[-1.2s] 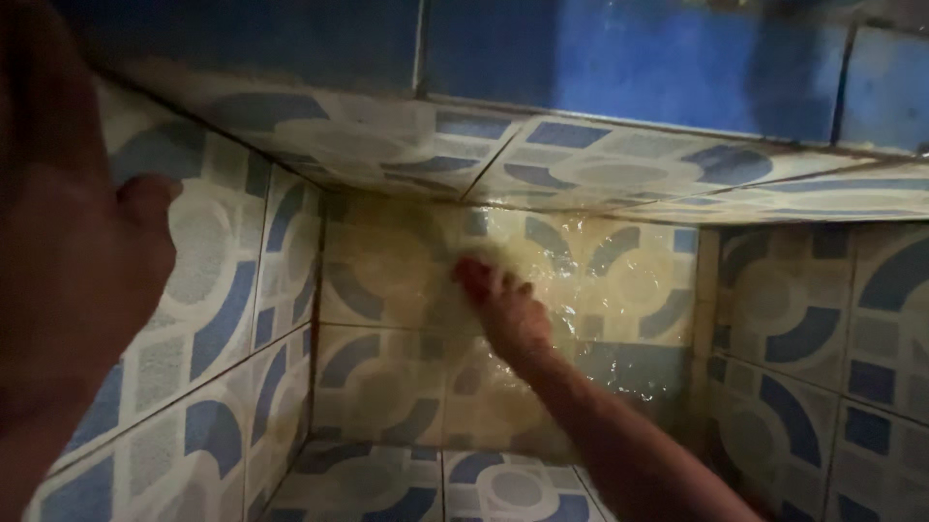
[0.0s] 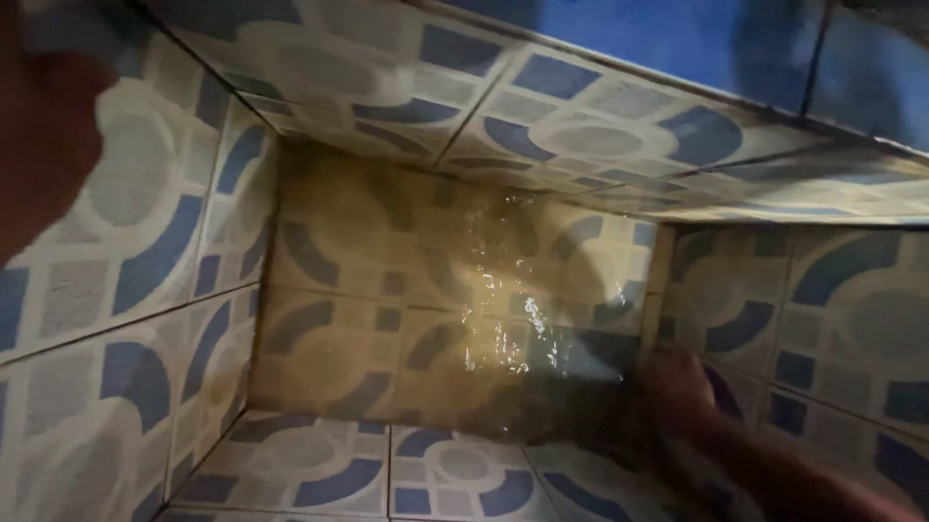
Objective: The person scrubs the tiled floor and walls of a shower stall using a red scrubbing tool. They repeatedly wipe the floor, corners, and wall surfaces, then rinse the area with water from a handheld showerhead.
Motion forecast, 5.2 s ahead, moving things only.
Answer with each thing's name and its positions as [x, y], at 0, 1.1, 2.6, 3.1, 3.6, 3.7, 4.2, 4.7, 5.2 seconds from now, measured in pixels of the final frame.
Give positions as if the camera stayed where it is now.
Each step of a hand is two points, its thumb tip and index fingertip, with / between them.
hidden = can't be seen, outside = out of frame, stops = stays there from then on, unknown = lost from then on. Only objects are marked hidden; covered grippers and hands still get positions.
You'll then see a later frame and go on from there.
red scrub brush: [660, 380] [675, 294] [510, 430] [407, 415] [359, 391] [232, 400] [301, 365] [301, 380] [242, 353]
right hand: [647, 397]/[654, 379] [657, 344]/[664, 302] [482, 441]/[485, 430] [379, 432]/[396, 397] [317, 414]/[327, 361] [250, 431]/[259, 373] [293, 393]/[301, 347] [291, 381]/[287, 363] [248, 302]/[255, 303]

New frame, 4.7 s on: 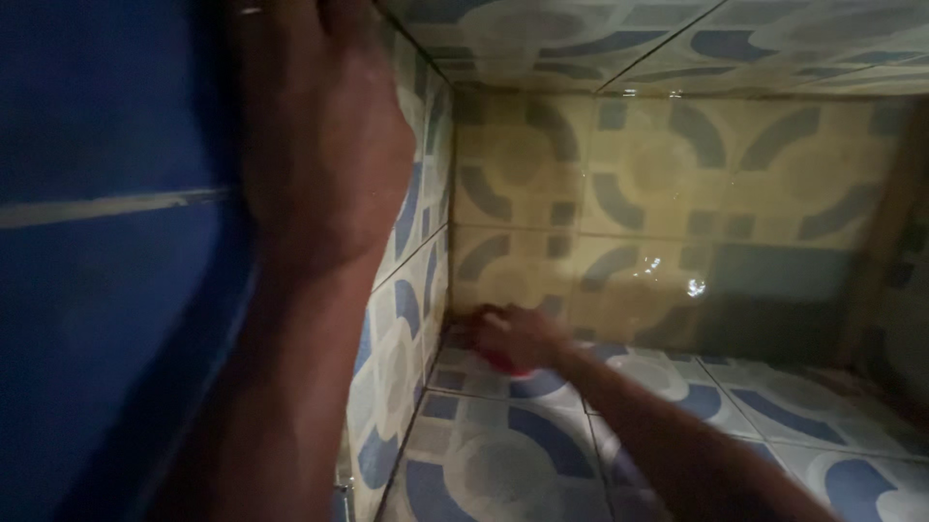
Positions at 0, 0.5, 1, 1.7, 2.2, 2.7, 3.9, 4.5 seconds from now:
red scrub brush: [495, 342] [447, 321] [447, 253] [910, 249] outside outside outside outside
right hand: [488, 344]/[479, 328] [448, 276]/[447, 276] [446, 242]/[445, 250] outside/[890, 233] outside outside outside outside

